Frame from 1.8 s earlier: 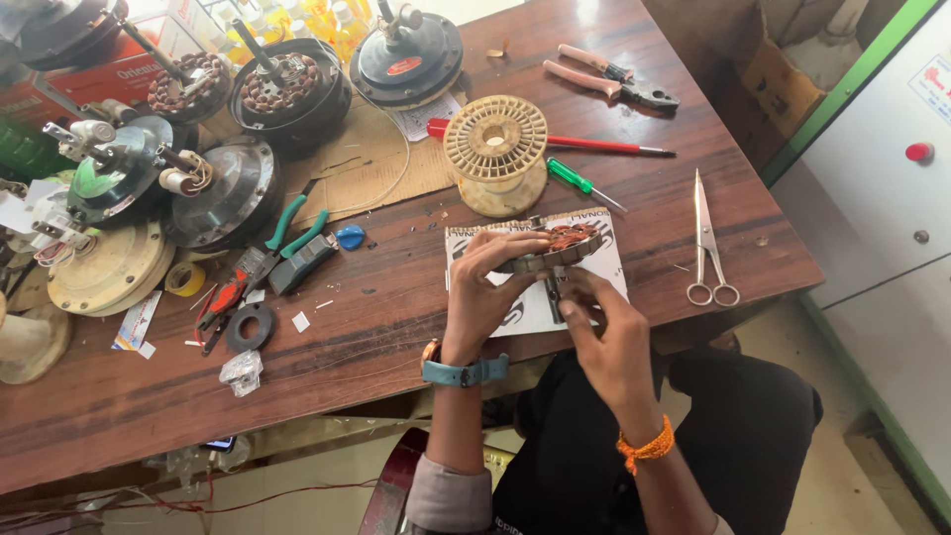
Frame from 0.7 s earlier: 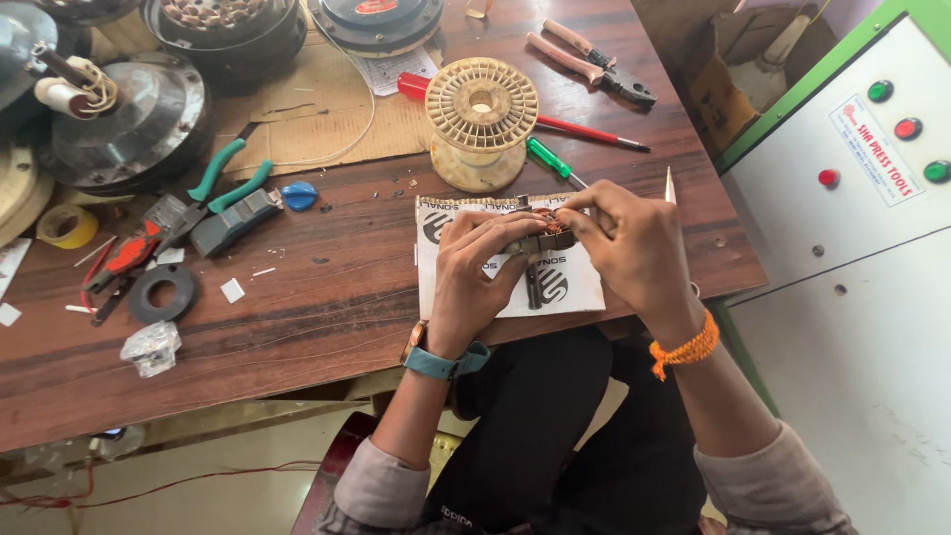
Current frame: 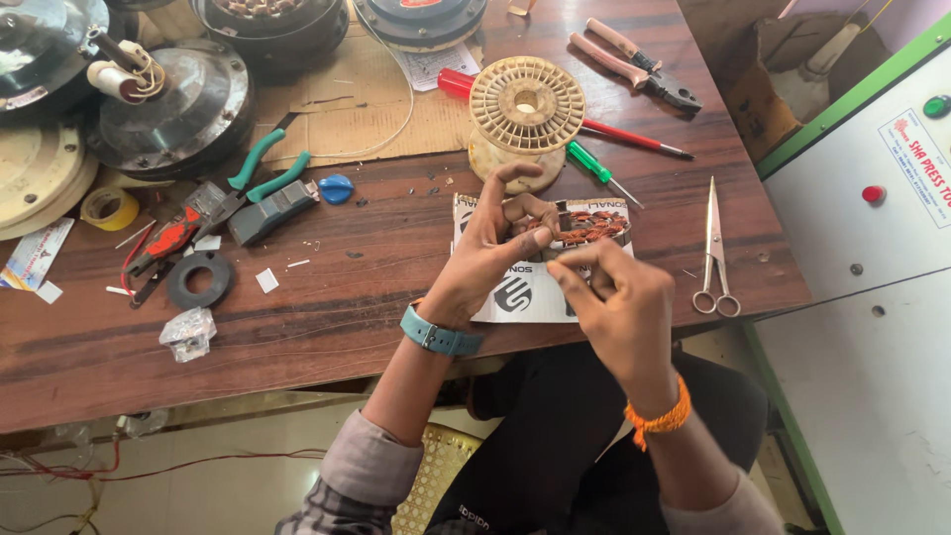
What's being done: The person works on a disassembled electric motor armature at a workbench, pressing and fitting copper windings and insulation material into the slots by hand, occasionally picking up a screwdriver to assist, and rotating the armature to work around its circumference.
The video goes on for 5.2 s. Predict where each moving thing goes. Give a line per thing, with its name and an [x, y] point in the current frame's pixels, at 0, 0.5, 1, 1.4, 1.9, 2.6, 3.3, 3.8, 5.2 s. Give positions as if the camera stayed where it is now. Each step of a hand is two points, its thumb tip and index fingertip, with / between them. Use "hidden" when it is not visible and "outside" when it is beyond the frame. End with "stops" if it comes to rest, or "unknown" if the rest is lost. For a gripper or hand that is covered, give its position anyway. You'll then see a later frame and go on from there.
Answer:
left hand: [551, 234]/[538, 172] [571, 267]/[563, 224] [567, 278]/[581, 235] [572, 275]/[565, 246] [584, 268]/[577, 235] [564, 249]/[561, 224] [580, 266]/[590, 227] [580, 263]/[550, 177] [581, 267]/[581, 233]
right hand: [558, 266]/[566, 262] [583, 290]/[591, 289] [577, 309]/[586, 300] [635, 301]/[630, 305] [594, 190]/[608, 192] [565, 289]/[577, 293] [635, 262]/[643, 258] [570, 197]/[581, 188] [623, 228]/[625, 225]

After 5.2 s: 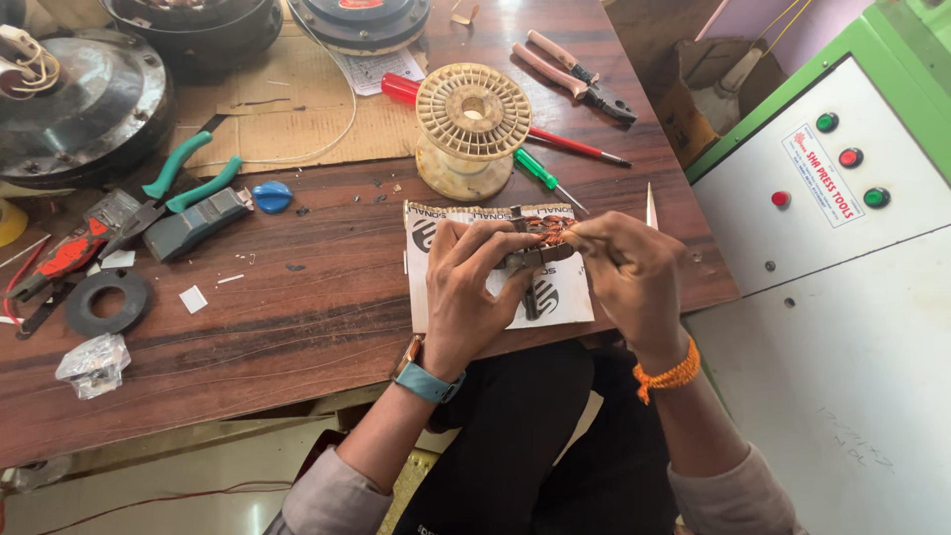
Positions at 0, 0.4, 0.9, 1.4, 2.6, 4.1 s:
motor armature with copper windings: [538, 242] [526, 250] [530, 242] [534, 240] [525, 257] [539, 240]
left hand: [533, 272]/[533, 239] [503, 244]/[472, 171] [507, 247]/[476, 176] [539, 273]/[531, 235] [523, 242]/[478, 160] [530, 268]/[533, 238]
right hand: [571, 233]/[574, 230] [525, 208]/[528, 201] [507, 291]/[515, 293] [572, 297]/[573, 294] [505, 220]/[518, 214] [563, 226]/[571, 227]

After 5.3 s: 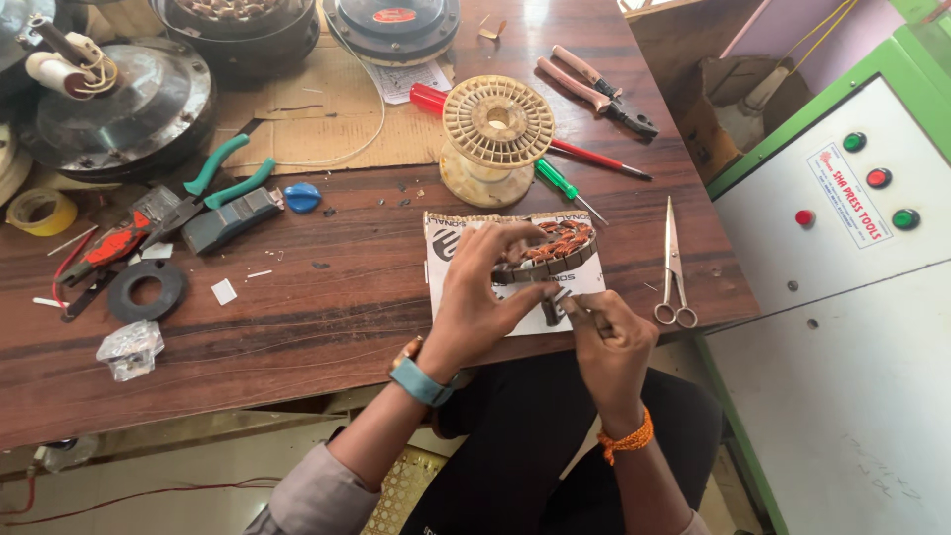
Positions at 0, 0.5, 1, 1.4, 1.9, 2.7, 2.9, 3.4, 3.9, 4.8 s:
left hand: [550, 290]/[536, 236] [540, 275]/[546, 243] [538, 244]/[491, 170] [523, 261]/[489, 181] [556, 283]/[555, 242] [557, 281]/[555, 231] [537, 256]/[510, 174] [521, 265]/[497, 175] [552, 285]/[551, 242] [543, 284]/[524, 220]
right hand: [565, 298]/[569, 304] [587, 256]/[598, 253] [538, 220]/[559, 214] [536, 291]/[545, 291] [581, 291]/[586, 294] [554, 225]/[575, 222] [532, 217]/[555, 213] [525, 292]/[533, 298] [565, 302]/[567, 298] [551, 230]/[561, 218]

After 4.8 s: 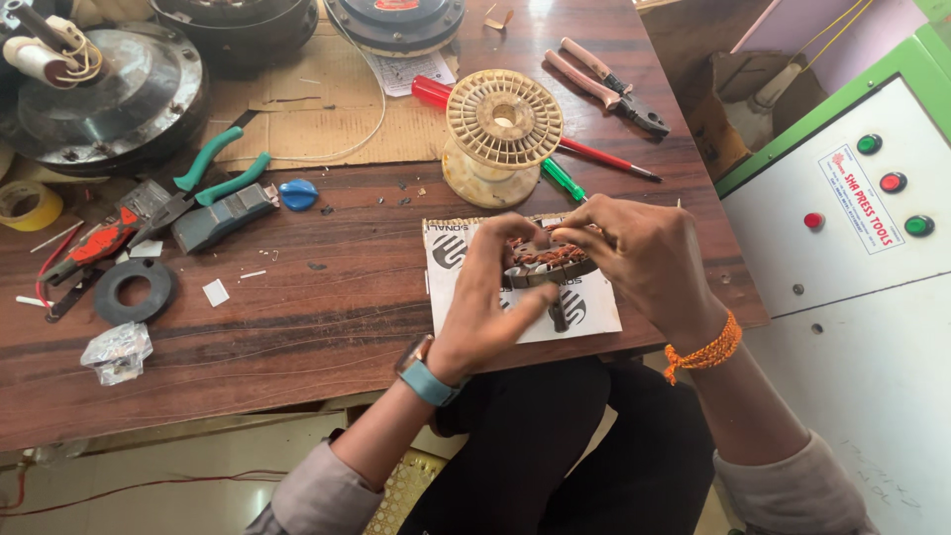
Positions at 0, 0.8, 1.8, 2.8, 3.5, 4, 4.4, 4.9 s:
motor armature with copper windings: [548, 262] [554, 255] [558, 259] [558, 253] [562, 248] [564, 251] stops
left hand: [547, 289]/[529, 224] [521, 279]/[518, 207] [553, 284]/[557, 249] [528, 272]/[518, 212] [558, 290]/[551, 259] [550, 279]/[559, 247] stops
right hand: [557, 234]/[567, 222] [541, 304]/[548, 313] [562, 229]/[574, 219] [543, 312]/[544, 317] [574, 317]/[560, 314] [612, 300]/[607, 295] [609, 236]/[616, 228] [634, 265]/[638, 258]

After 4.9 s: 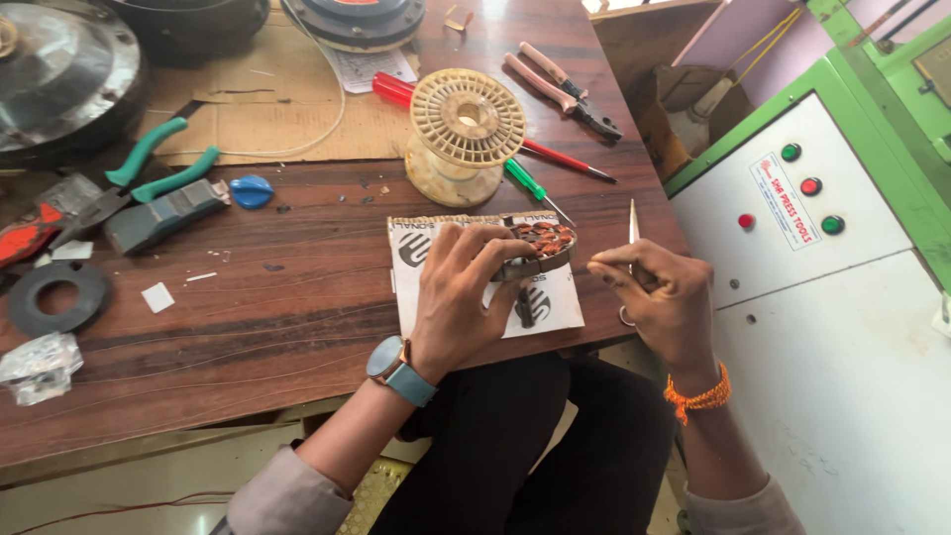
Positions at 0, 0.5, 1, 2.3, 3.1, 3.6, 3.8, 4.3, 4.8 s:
motor armature with copper windings: [535, 250] [532, 251] [533, 250] [517, 264] [533, 253] [533, 252] [535, 252] [530, 252] [509, 262]
left hand: [519, 281]/[525, 249] [515, 280]/[523, 251] [529, 297]/[526, 251] [508, 251]/[468, 167] [533, 294]/[525, 246] [539, 284]/[528, 246] [530, 281]/[529, 248] [530, 281]/[528, 250] [511, 253]/[477, 166]
right hand: [594, 262]/[598, 255] [548, 227]/[553, 218] [580, 310]/[577, 301] [501, 218]/[506, 205] [523, 305]/[528, 310] [533, 316]/[536, 321] [565, 295]/[570, 301] [551, 228]/[564, 223] [503, 221]/[514, 209]

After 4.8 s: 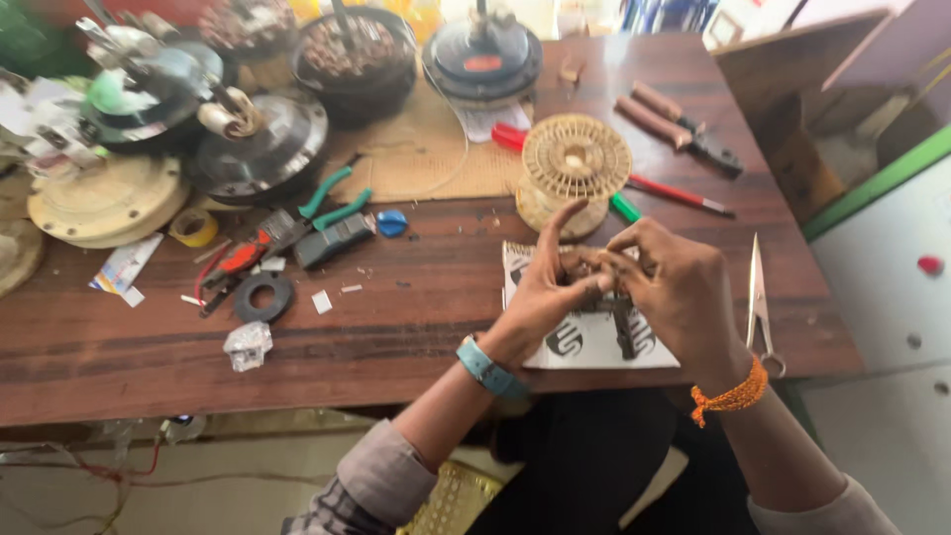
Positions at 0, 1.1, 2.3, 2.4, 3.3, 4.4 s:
motor armature with copper windings: [609, 293] [631, 288] [631, 286] [631, 286] [637, 288] [644, 281]
left hand: [611, 284]/[582, 201] [618, 314]/[621, 283] [600, 297]/[601, 237] [597, 297]/[601, 246] [622, 315]/[628, 285] [636, 294]/[596, 210]
right hand: [604, 253]/[616, 242] [686, 311]/[704, 314] [613, 332]/[622, 337] [603, 345]/[609, 349] [668, 274]/[688, 276] [641, 281]/[659, 278]

